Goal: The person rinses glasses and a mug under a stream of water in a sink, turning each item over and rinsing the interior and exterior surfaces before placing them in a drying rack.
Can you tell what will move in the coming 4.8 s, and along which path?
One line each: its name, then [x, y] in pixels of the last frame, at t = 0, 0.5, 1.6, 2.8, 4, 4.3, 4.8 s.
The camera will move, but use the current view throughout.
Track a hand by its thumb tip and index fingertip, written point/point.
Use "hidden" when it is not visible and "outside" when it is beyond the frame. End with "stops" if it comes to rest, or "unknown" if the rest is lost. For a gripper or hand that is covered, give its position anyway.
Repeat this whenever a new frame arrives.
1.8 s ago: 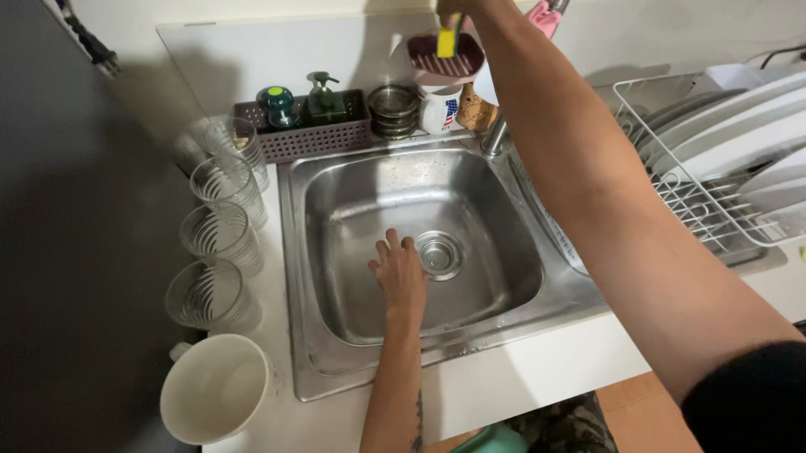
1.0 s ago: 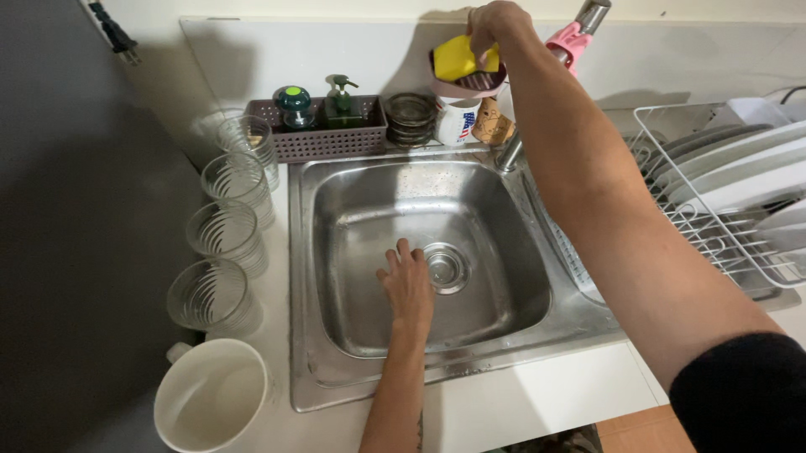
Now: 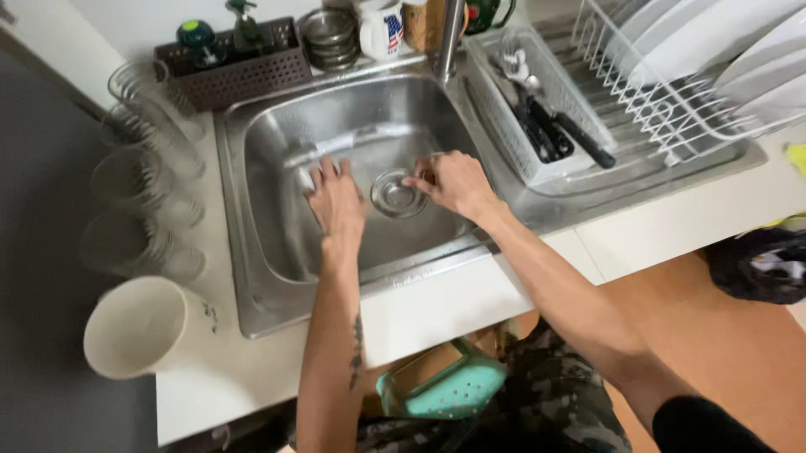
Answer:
clear ribbed glass: [154, 96] [154, 96] [154, 96] [183, 93] [193, 67] [195, 66] [270, 55]
left hand: [356, 193]/[347, 167] [328, 205]/[331, 178] [339, 205]/[329, 177] [209, 90]/[143, 73] [211, 76]/[160, 33] [218, 78]/[166, 29] [283, 82]/[259, 24]
right hand: [411, 182]/[425, 186] [392, 179]/[408, 189] [397, 188]/[406, 193] [402, 197]/[406, 199] [402, 198]/[405, 201] [402, 197]/[407, 200] [424, 146]/[424, 172]

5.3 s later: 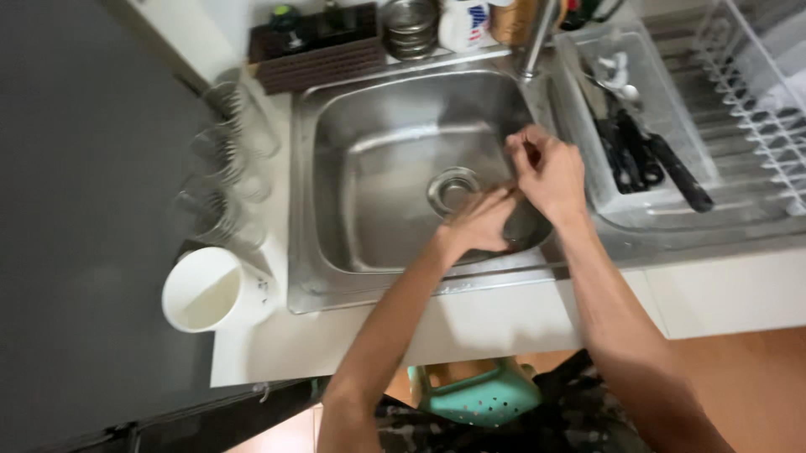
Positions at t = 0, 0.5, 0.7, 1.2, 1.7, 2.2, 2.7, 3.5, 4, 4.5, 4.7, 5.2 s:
clear ribbed glass: [242, 116] [242, 116] [242, 116] [250, 114] [327, 80] [457, 201] stops
clear ribbed glass: [232, 161] [232, 161] [232, 161] [232, 161] [232, 161] [232, 161] [232, 161] [260, 98] [410, 215] [407, 222] stops
clear ribbed glass: [220, 214] [220, 214] [220, 214] [220, 214] [220, 214] [220, 214] [220, 214] [220, 214] [220, 214] [220, 214] [240, 219] [232, 198]
left hand: [518, 249]/[521, 197] [364, 114]/[325, 75] [277, 110]/[215, 71] [268, 115]/[221, 84] [355, 107]/[326, 48] [461, 240]/[470, 191] [378, 175]/[347, 114] [288, 144]/[256, 73] [413, 240]/[411, 189] [369, 218]/[327, 159] [269, 228]/[215, 168] [247, 212]/[214, 168]
right hand: [513, 143]/[511, 150] [487, 162]/[480, 155] [486, 162]/[480, 157] [496, 161]/[493, 154] [499, 139]/[495, 134] [494, 127]/[493, 123] [490, 135]/[490, 133] [493, 134]/[494, 132] [493, 136]/[490, 132] [497, 143]/[490, 137] [489, 139]/[488, 140] [486, 140]/[486, 144]

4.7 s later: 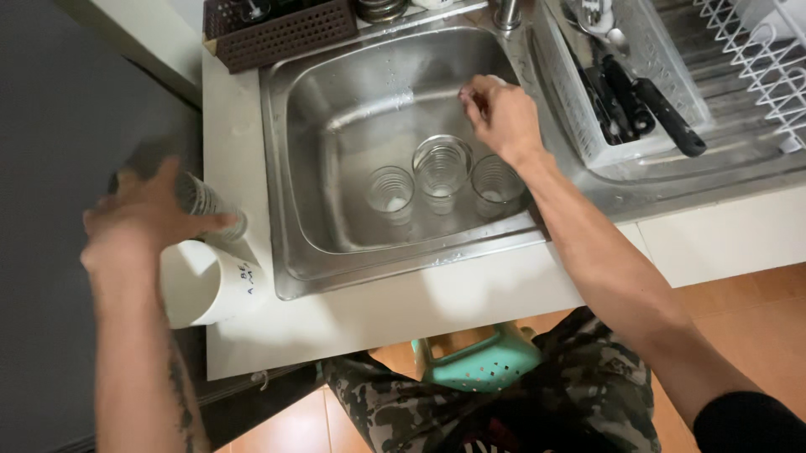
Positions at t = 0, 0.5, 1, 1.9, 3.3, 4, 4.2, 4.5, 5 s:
clear ribbed glass: [205, 205] [194, 183] [341, 134] [344, 182] [342, 191] stops
white mug: [208, 284] [208, 284] [208, 284] [208, 284] [198, 277] [366, 100] [370, 123] [370, 127] [351, 128]
left hand: [241, 213]/[176, 153] [215, 198]/[174, 154] [346, 170]/[349, 110] [357, 211]/[344, 158] [227, 298]/[159, 237] [386, 128]/[363, 64] [387, 138]/[358, 86] [390, 141]/[357, 93] [267, 245]/[215, 257]

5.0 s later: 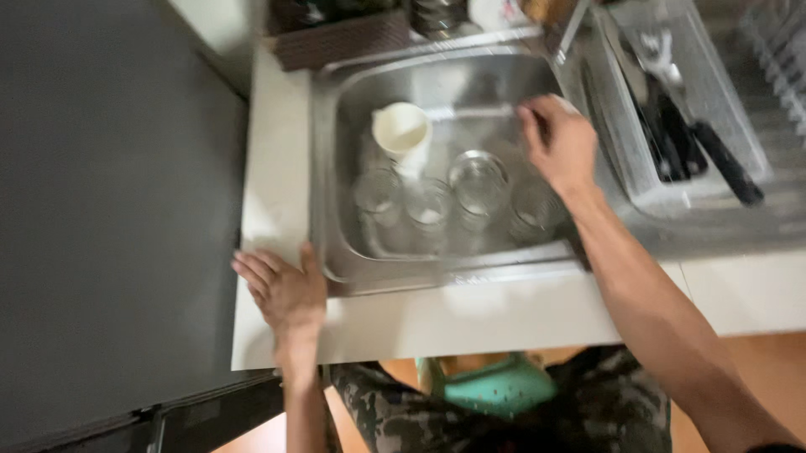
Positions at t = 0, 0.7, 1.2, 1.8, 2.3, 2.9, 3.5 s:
left hand: [309, 245]/[257, 251] [313, 214]/[263, 224] [328, 124]/[289, 126] [351, 94]/[328, 79] [311, 129]/[299, 124] [435, 148]/[445, 103] [518, 128]/[515, 94]
right hand: [524, 111]/[523, 113] [526, 118]/[529, 115] [519, 126]/[520, 123] [508, 132]/[511, 131] [511, 131]/[509, 127] [515, 184]/[531, 162] [523, 227]/[554, 202]

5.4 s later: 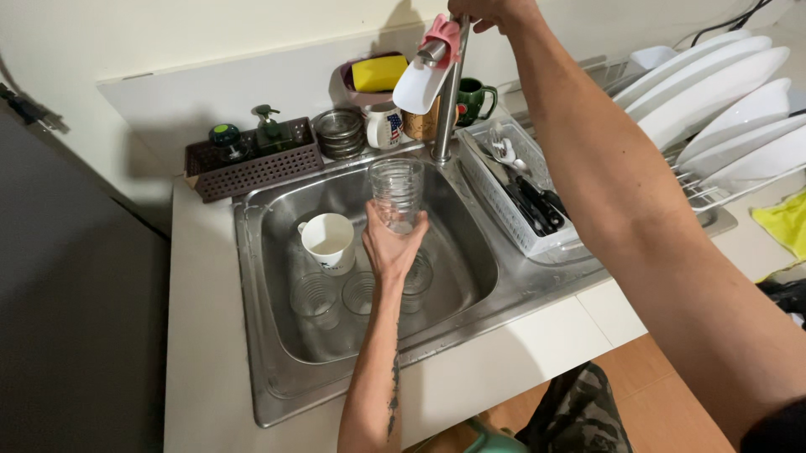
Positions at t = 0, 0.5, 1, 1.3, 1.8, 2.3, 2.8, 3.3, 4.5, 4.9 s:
left hand: [421, 214]/[389, 206] [421, 213]/[391, 204] [416, 211]/[381, 215] [419, 212]/[383, 203] [411, 211]/[372, 182] [409, 215]/[385, 183] [420, 220]/[386, 196] [387, 190]/[376, 192] [376, 180]/[372, 172] [367, 173]/[378, 179]

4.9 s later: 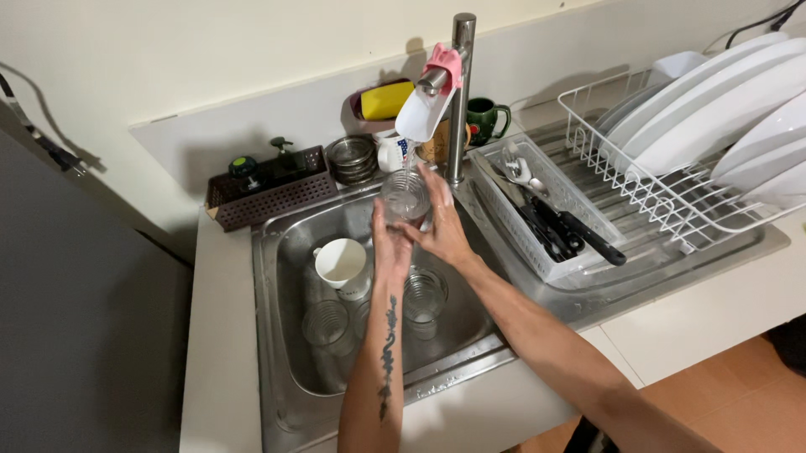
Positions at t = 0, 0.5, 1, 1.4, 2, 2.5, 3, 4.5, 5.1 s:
clear ribbed glass: [404, 199] [384, 204] [388, 214] [395, 211] [397, 219] [412, 210] [413, 205] [403, 213] [392, 208]
left hand: [371, 195]/[386, 200] [367, 203]/[352, 208] [393, 202]/[362, 199] [405, 209]/[361, 192] [384, 201]/[379, 219] [422, 224]/[396, 215] [420, 226]/[390, 200] [425, 231]/[379, 188] [385, 204]/[357, 204]
right hand: [392, 227]/[417, 169] [393, 229]/[392, 230] [418, 250]/[416, 231] [395, 239]/[387, 232] [399, 200]/[412, 213] [440, 176]/[434, 205] [421, 188]/[427, 175] [415, 193]/[413, 188] [395, 240]/[402, 192]

